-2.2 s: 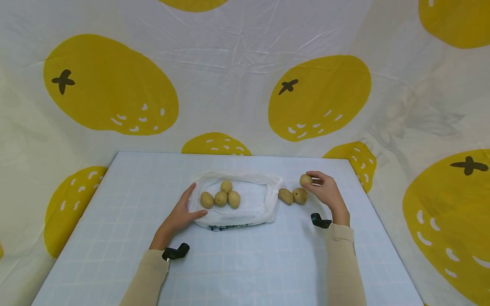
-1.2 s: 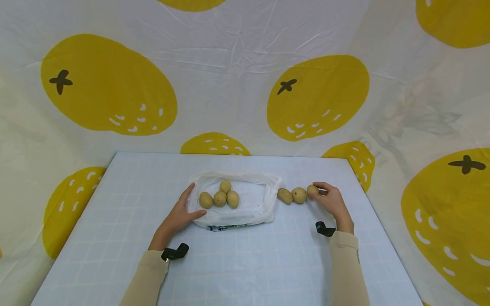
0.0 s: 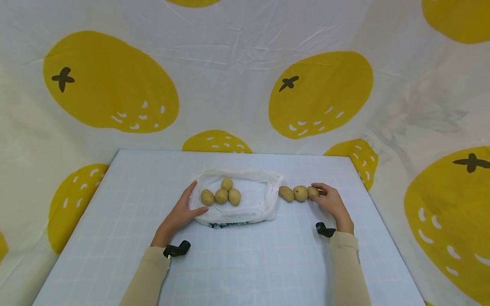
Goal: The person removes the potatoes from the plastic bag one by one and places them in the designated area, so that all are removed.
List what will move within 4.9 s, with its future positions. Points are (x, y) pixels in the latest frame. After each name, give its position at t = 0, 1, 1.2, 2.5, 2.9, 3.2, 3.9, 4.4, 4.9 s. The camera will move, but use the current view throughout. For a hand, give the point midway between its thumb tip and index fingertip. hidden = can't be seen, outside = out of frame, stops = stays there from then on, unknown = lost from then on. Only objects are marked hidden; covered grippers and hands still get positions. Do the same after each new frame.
right hand: (312, 191) (312, 187) (313, 185) (305, 176) (296, 177) (290, 177) (266, 175) (243, 180) (233, 181)

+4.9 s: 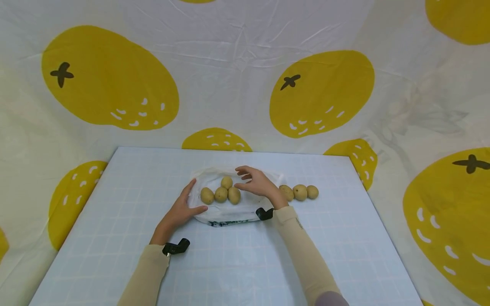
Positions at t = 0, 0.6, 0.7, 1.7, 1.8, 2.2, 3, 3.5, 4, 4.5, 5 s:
oval yellow potato: (234, 196) (234, 196) (234, 196) (234, 195) (234, 195) (234, 196) (241, 188) (250, 182) (263, 177) (279, 175) (288, 179)
right hand: (234, 179) (231, 188) (231, 189) (230, 194) (230, 194) (231, 194) (238, 187) (247, 182) (261, 176) (278, 174) (287, 177)

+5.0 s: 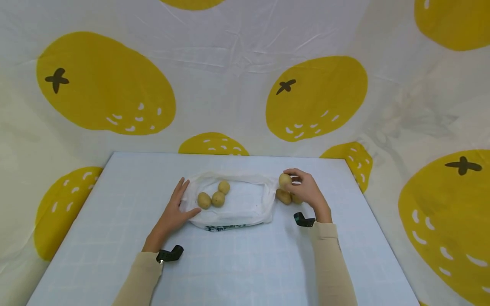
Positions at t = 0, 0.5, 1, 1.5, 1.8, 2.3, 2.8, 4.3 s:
oval yellow potato: (285, 182) (297, 184) (309, 186) (319, 188) (322, 188) (323, 193) (322, 196) (321, 197)
right hand: (284, 180) (297, 182) (308, 182) (318, 184) (321, 185) (324, 189) (322, 192) (320, 195)

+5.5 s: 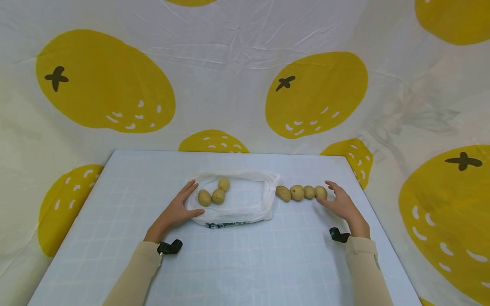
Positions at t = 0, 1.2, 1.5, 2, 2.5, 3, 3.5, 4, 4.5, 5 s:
right hand: (322, 192) (297, 190) (280, 187) (256, 187) (239, 186) (228, 188) (224, 185) stops

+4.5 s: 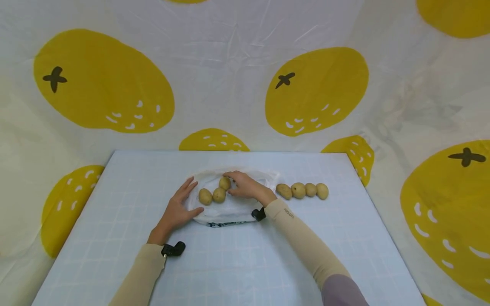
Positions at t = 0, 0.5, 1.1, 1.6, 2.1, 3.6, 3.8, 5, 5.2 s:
round yellow potato: (225, 183) (225, 183) (225, 183) (225, 183) (225, 183) (226, 181) (228, 180) (250, 189) (256, 190)
right hand: (223, 185) (223, 184) (223, 184) (222, 184) (222, 184) (225, 182) (226, 182) (249, 191) (256, 193)

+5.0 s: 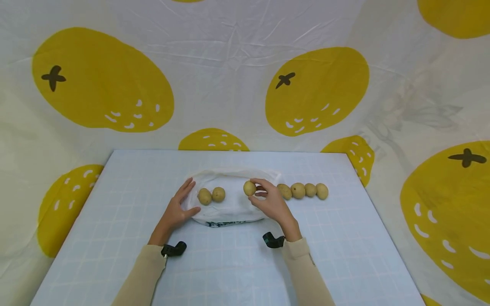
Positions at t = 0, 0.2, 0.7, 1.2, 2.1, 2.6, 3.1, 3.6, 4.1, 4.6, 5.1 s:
round yellow potato: (250, 189) (256, 190) (273, 195) (280, 202) (283, 206) (282, 205) (284, 205) (283, 205) (283, 203) hidden hidden
right hand: (248, 191) (256, 193) (273, 197) (280, 203) (284, 208) (283, 208) (284, 209) (285, 208) (278, 192) (254, 179) (230, 181)

